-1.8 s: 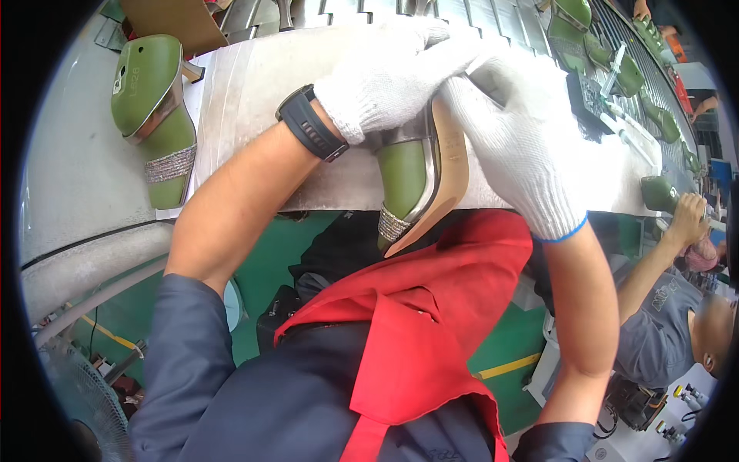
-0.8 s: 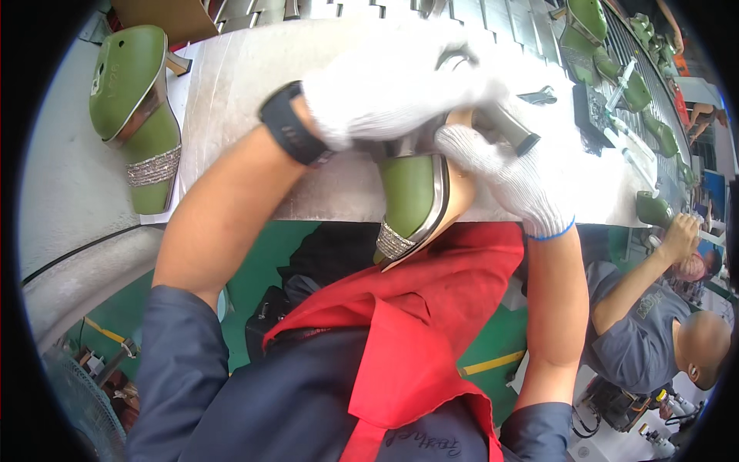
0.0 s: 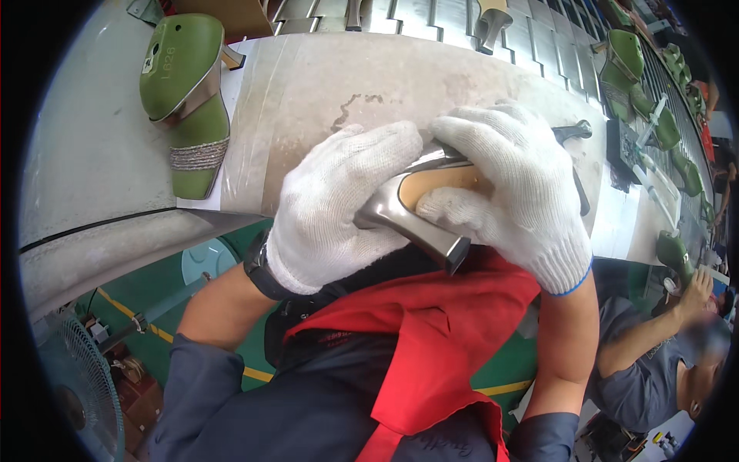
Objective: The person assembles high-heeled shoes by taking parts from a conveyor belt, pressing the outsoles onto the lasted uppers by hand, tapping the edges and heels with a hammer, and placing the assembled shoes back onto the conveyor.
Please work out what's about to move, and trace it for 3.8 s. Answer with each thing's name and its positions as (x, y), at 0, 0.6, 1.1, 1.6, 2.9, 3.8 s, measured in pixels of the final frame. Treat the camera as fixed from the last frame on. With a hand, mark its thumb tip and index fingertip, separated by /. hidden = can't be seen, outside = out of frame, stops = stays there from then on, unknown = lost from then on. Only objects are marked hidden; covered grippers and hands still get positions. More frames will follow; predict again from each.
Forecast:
green lasted high-heeled shoe with tan sole: (433, 187) (460, 227) (436, 321) (435, 324) (445, 309) (431, 182)
black cobbler's hammer: (572, 148) (572, 148) (572, 148) (572, 148) (572, 148) (549, 153)
left hand: (401, 216)/(411, 139) (436, 289)/(418, 198) (420, 318)/(434, 279) (431, 335)/(433, 275) (438, 323)/(433, 264) (424, 212)/(474, 115)
right hand: (439, 202)/(448, 122) (435, 257)/(440, 205) (406, 376)/(398, 321) (397, 380)/(396, 330) (403, 362)/(406, 309) (548, 163)/(552, 124)

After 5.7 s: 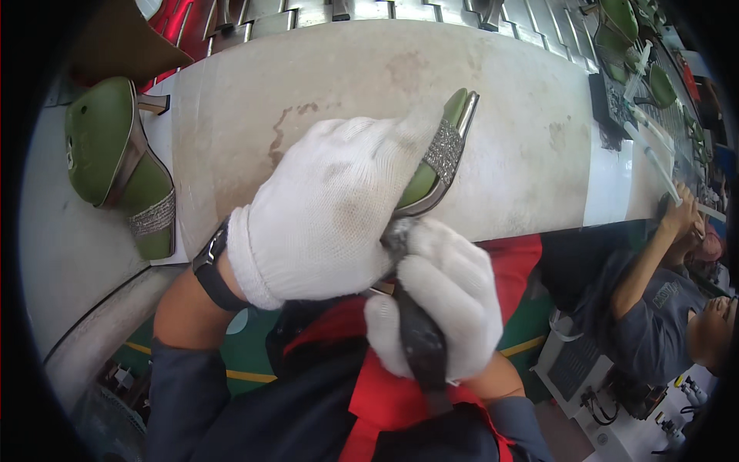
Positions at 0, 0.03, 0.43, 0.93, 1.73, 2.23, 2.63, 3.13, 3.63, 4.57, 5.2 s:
green lasted high-heeled shoe with tan sole: (410, 196) (409, 197) (380, 197) (383, 190) (385, 200) (394, 185) (378, 194) (413, 181) (427, 190) (430, 206) (373, 184)
black cobbler's hammer: (418, 323) (409, 327) (421, 321) (407, 311) (395, 330) (420, 315) (433, 293) (548, 215) (547, 107) hidden (508, 315)
left hand: (390, 217)/(436, 104) (389, 217)/(437, 104) (361, 198)/(381, 127) (376, 192)/(389, 126) (367, 169)/(383, 127) (383, 196)/(390, 131) (360, 180)/(370, 123) (437, 211)/(432, 93) (419, 216)/(441, 103) (543, 258)/(646, 213) (411, 241)/(412, 221)
right hand: (374, 291)/(400, 260) (366, 290)/(393, 261) (394, 284)/(414, 253) (381, 301)/(387, 267) (371, 305)/(380, 276) (409, 321)/(391, 282) (409, 293)/(404, 252) (484, 221)/(496, 164) (511, 80)/(492, 73) (643, 365)/(674, 266) (472, 301)/(478, 263)

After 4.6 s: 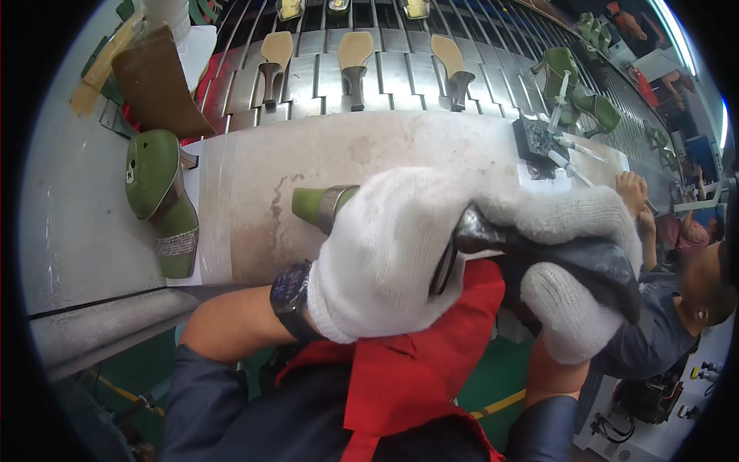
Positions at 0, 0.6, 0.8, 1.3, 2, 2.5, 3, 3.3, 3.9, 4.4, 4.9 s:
green lasted high-heeled shoe with tan sole: (352, 214) (338, 224) (336, 223) (331, 224) (334, 222) (338, 220) (338, 224) (340, 229) (340, 223) (341, 225) (293, 196)
black cobbler's hammer: (554, 256) (441, 300) (455, 290) (436, 293) (447, 326) (447, 244) (427, 190) (401, 158) (434, 170) (397, 162) (456, 169)
left hand: (443, 248)/(475, 187) (369, 267)/(361, 244) (372, 270)/(363, 245) (363, 270)/(368, 251) (363, 261)/(360, 243) (371, 266)/(368, 253) (376, 275)/(375, 267) (383, 282)/(382, 271) (386, 272)/(373, 265) (386, 280)/(386, 266) (256, 248)/(246, 201)
right hand: (514, 280)/(531, 215) (416, 305)/(416, 274) (431, 304)/(435, 264) (397, 310)/(401, 269) (421, 347)/(426, 298) (414, 255)/(408, 230) (396, 209)/(397, 197) (369, 180)/(373, 178) (424, 136)/(426, 138) (392, 122)/(391, 118) (465, 187)/(456, 164)

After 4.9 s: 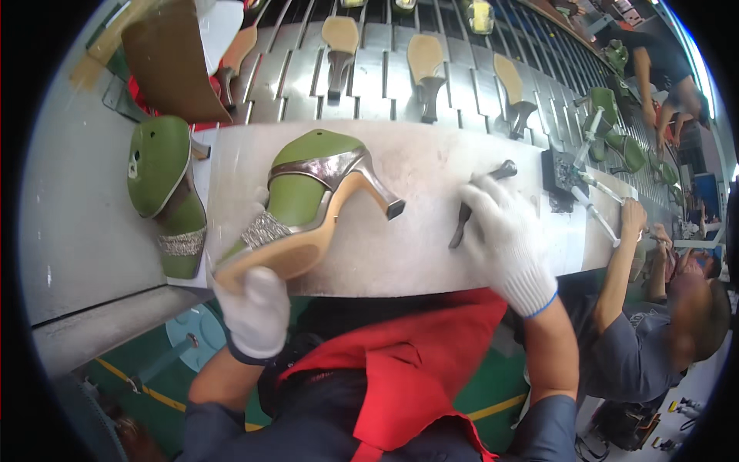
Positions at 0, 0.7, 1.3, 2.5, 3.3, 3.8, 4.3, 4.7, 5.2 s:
green lasted high-heeled shoe with tan sole: (303, 208) (499, 63) (488, 73) stops
green lasted upper with yellow underside: (480, 15) (480, 15) (480, 15) (387, 136) (361, 146) (362, 166) (353, 151) (359, 168) (387, 203)
tan outsole with metallic heel: (514, 95) (514, 93) (515, 91) (502, 151) (381, 166) (374, 177) (409, 265) (424, 324) (355, 352)
left hand: (262, 268)/(252, 208) (371, 271)/(369, 225) (430, 201)/(435, 164) (389, 163)/(409, 147) (278, 110)/(338, 104) (259, 103)/(333, 102) (257, 107)/(335, 106) (225, 200)/(305, 103) (328, 357)/(373, 227)
right hand: (483, 216)/(477, 191) (498, 72)/(507, 68) (512, 96)/(517, 94) (466, 159)/(448, 140) (391, 181)/(375, 193) (380, 199)/(380, 231) (428, 330)/(429, 311) (407, 336)/(391, 322) (359, 362)/(340, 338)

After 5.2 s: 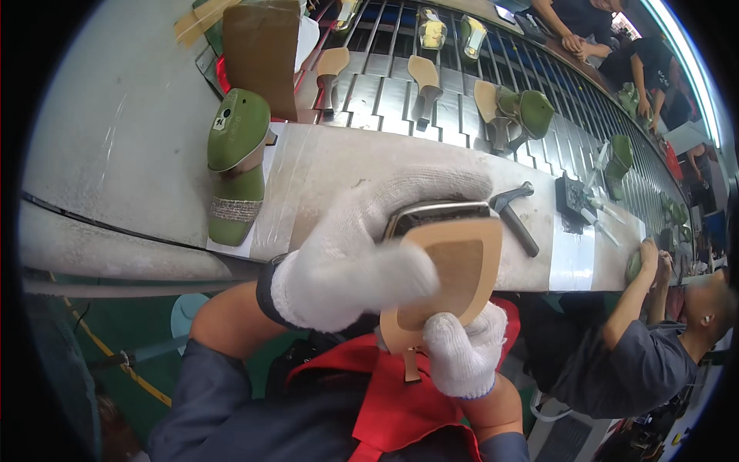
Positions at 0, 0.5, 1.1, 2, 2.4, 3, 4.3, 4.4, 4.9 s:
green lasted upper with yellow underside: (427, 219) (420, 236) (420, 242) (429, 274) (443, 253) (459, 242) (366, 273) (365, 274) (384, 215)
tan outsole with metallic heel: (439, 289) (440, 292) (444, 297) (473, 295) (490, 276) (504, 253) (362, 308) (360, 307) (425, 223)
left hand: (447, 253)/(467, 184) (451, 337)/(475, 198) (450, 321)/(476, 204) (457, 234)/(495, 190) (488, 177)/(518, 174) (498, 185)/(514, 137) (374, 252)/(353, 224) (378, 258)/(355, 227) (431, 90)/(455, 81)
right hand: (428, 314)/(402, 305) (422, 319)/(401, 309) (426, 327)/(406, 309) (470, 310)/(436, 292) (499, 269)/(462, 254) (516, 240)/(481, 228) (377, 336)/(390, 331) (375, 336)/(388, 331) (438, 228)/(431, 253)

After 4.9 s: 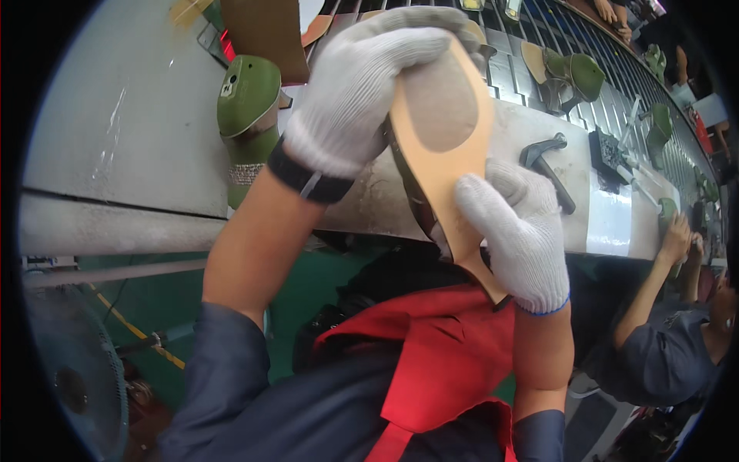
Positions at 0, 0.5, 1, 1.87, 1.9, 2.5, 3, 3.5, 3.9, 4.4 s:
green lasted upper with yellow underside: (413, 173) (413, 171) (480, 211) (430, 191) (428, 192) (421, 196) (424, 195) (452, 203) stops
tan outsole with metallic heel: (450, 167) (447, 163) (492, 186) (452, 202) (449, 201) (443, 204) (444, 202) (483, 204) stops
left hand: (443, 27)/(469, 19) (454, 40)/(483, 31) (377, 106)/(434, 127) (416, 77)/(475, 132) (417, 76)/(477, 134) (427, 87)/(469, 136) (445, 100)/(454, 115) (490, 107)/(490, 118) (492, 111)/(494, 121) (485, 139)/(503, 115)
right hand: (465, 173)/(459, 203) (461, 170)/(443, 184) (593, 197)/(580, 165) (464, 204)/(466, 169) (464, 205)/(465, 169) (467, 210)/(456, 156) (492, 154)/(483, 167) (483, 144)/(490, 133) (487, 154)/(500, 140) (477, 177)/(474, 152)

